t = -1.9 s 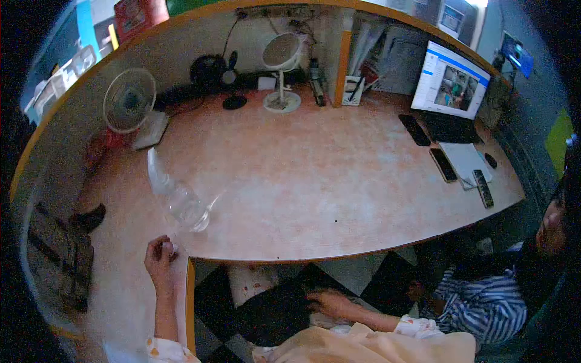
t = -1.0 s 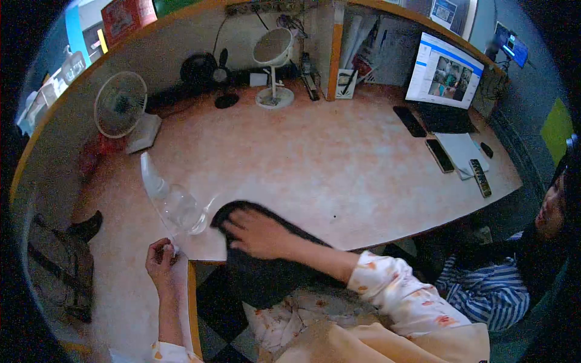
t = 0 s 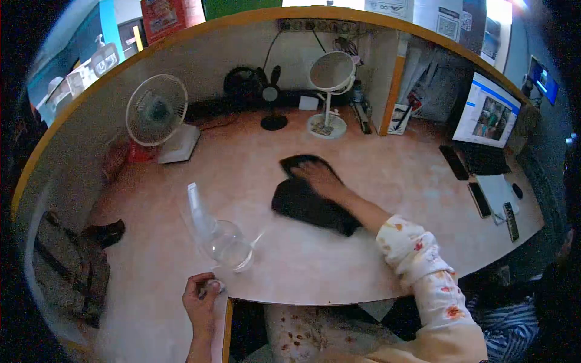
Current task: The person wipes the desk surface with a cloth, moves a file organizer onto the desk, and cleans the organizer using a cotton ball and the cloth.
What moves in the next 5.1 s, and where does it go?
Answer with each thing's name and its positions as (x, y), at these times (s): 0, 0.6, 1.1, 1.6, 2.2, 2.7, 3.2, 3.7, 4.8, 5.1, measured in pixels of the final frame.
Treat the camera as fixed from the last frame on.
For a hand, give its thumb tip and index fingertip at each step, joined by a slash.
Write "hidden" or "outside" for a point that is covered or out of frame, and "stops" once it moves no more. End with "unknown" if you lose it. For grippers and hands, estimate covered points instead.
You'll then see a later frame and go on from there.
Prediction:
black cloth: (310, 198) (384, 270) (319, 185) (302, 240) (406, 277) (366, 211) (278, 190) (306, 261) (338, 282) (389, 259)
right hand: (308, 182)/(293, 168) (369, 266)/(364, 241) (293, 165)/(295, 144) (268, 227)/(259, 208) (400, 260)/(394, 243) (350, 176)/(356, 158) (256, 155)/(263, 140) (285, 241)/(280, 216) (297, 268)/(300, 236) (373, 236)/(386, 205)

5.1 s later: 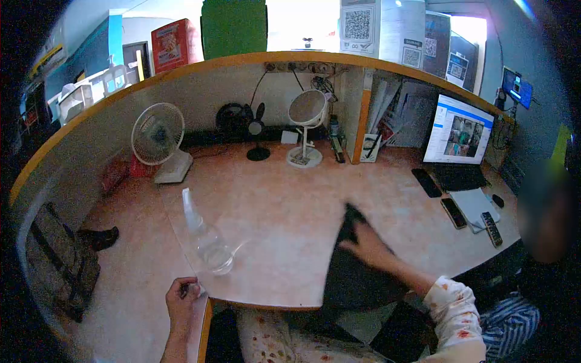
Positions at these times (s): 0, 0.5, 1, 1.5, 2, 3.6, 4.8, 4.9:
black cloth: (359, 268) (332, 209) (287, 212) (266, 211) (305, 294) (385, 271) (305, 227) (303, 226)
white cotton ball: (198, 289) (201, 291) (199, 291) (198, 286) (198, 289) hidden (184, 287) (183, 286)
left hand: (198, 287)/(195, 282) (199, 289)/(196, 282) (198, 289)/(193, 284) (199, 283)/(194, 278) (197, 285)/(194, 280) outside (180, 285)/(178, 280) (179, 286)/(178, 280)
right hand: (340, 246)/(352, 219) (341, 212)/(343, 198) (268, 189)/(260, 184) (255, 190)/(245, 180) (270, 292)/(258, 276) (383, 216)/(391, 207) (272, 184)/(278, 175) (270, 182)/(275, 173)

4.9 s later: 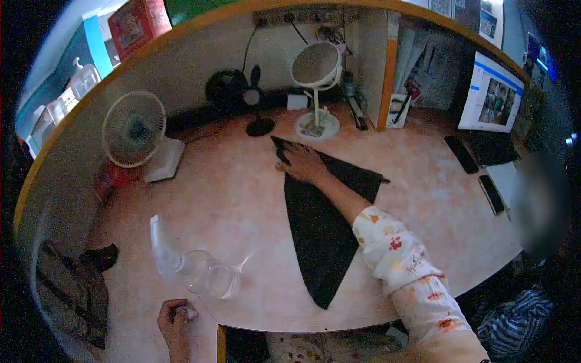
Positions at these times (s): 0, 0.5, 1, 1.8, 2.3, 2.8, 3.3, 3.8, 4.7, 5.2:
black cloth: (322, 216) (309, 205) (306, 202) (306, 204) (352, 288) (377, 272) (277, 204) (354, 274) (306, 205) (403, 201)
right hand: (277, 165)/(283, 151) (267, 155)/(273, 141) (264, 153)/(270, 141) (257, 164)/(257, 152) (295, 301)/(278, 282) (306, 250)/(299, 220) (227, 166)/(229, 153) (294, 272)/(284, 247) (276, 162)/(280, 151) (401, 145)/(402, 139)

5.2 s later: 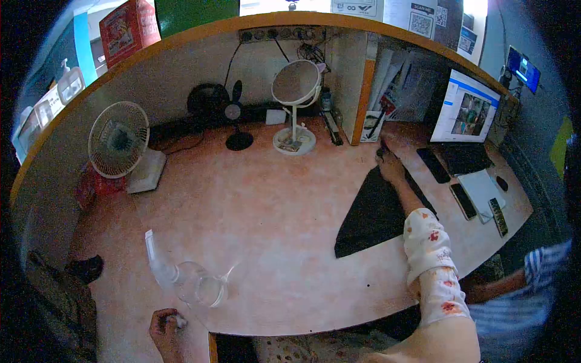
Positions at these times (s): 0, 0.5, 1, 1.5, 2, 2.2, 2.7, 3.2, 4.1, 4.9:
black cloth: (377, 211) (371, 200) (367, 199) (367, 200) (366, 201) (366, 194) (388, 240) (378, 211) (385, 171) (410, 271)
white file organizer with papers: (378, 107) (378, 107) (378, 107) (378, 107) (378, 107) (378, 107) (378, 107) (378, 107) (386, 100) (433, 166)
right hand: (375, 158)/(376, 152) (367, 151)/(372, 145) (352, 153)/(355, 146) (358, 152)/(361, 148) (362, 151)/(366, 148) (372, 150)/(376, 146) (364, 194)/(367, 184) (358, 163)/(357, 155) (373, 117)/(377, 110) (425, 224)/(435, 217)

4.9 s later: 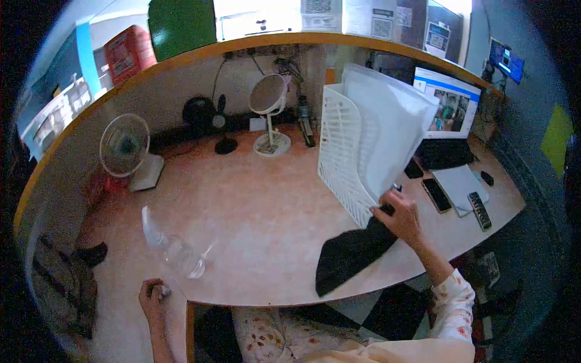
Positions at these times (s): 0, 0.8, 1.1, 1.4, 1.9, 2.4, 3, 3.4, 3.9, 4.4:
white cotton ball: (163, 290) (159, 290) (184, 294) (260, 281) (251, 154) (267, 147) (247, 137) (219, 143) (277, 146) (222, 142)
white file organizer with papers: (363, 154) (260, 180) stops
left hand: (157, 286)/(157, 283) (152, 286)/(151, 281) (184, 296)/(171, 285) (260, 285)/(246, 266) (209, 158)/(195, 142) (210, 159)/(204, 153) (211, 159)/(203, 152) (211, 159)/(204, 152) (211, 159)/(204, 151) (195, 161)/(196, 150)
right hand: (373, 210)/(383, 204) (354, 206)/(363, 195) (354, 229)/(356, 217) (277, 289)/(269, 283) (264, 162)/(261, 154) (272, 149)/(268, 143) (259, 151)/(253, 137) (230, 151)/(223, 139) (273, 151)/(272, 142) (229, 160)/(222, 151)

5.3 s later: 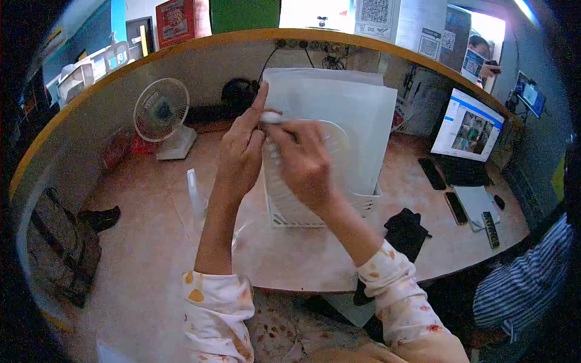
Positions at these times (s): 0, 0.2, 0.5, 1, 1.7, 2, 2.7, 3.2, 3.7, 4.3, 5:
black cloth: (399, 247) (399, 247) (399, 247) (399, 247) (399, 247) (399, 247) (399, 247) (399, 253) (348, 231) (336, 240) (336, 245)
white cotton ball: (271, 118) (302, 120) (269, 118) (303, 142) (315, 188) (326, 242) (334, 249) (334, 249) hidden hidden hidden
white file organizer with papers: (325, 159) (321, 157) (323, 159) (321, 160) (323, 161) (330, 163) (347, 170) (334, 165) (343, 157) stops
left hand: (260, 129)/(264, 85) (256, 129)/(256, 80) (258, 126)/(265, 84) (279, 126)/(277, 124) (279, 126)/(275, 124) (283, 124)/(274, 123) (293, 143)/(289, 128) (261, 135)/(270, 135) (278, 130)/(285, 138) (278, 130)/(291, 132) (274, 125)/(287, 130)
right hand: (287, 141)/(280, 130) (309, 141)/(304, 127) (287, 139)/(279, 128) (310, 156)/(301, 147) (319, 200)/(313, 193) (336, 247)/(334, 244) (378, 228)/(381, 215) (404, 196)/(407, 192) (329, 144)/(330, 135) (300, 165)/(293, 152) (299, 168)/(289, 151)

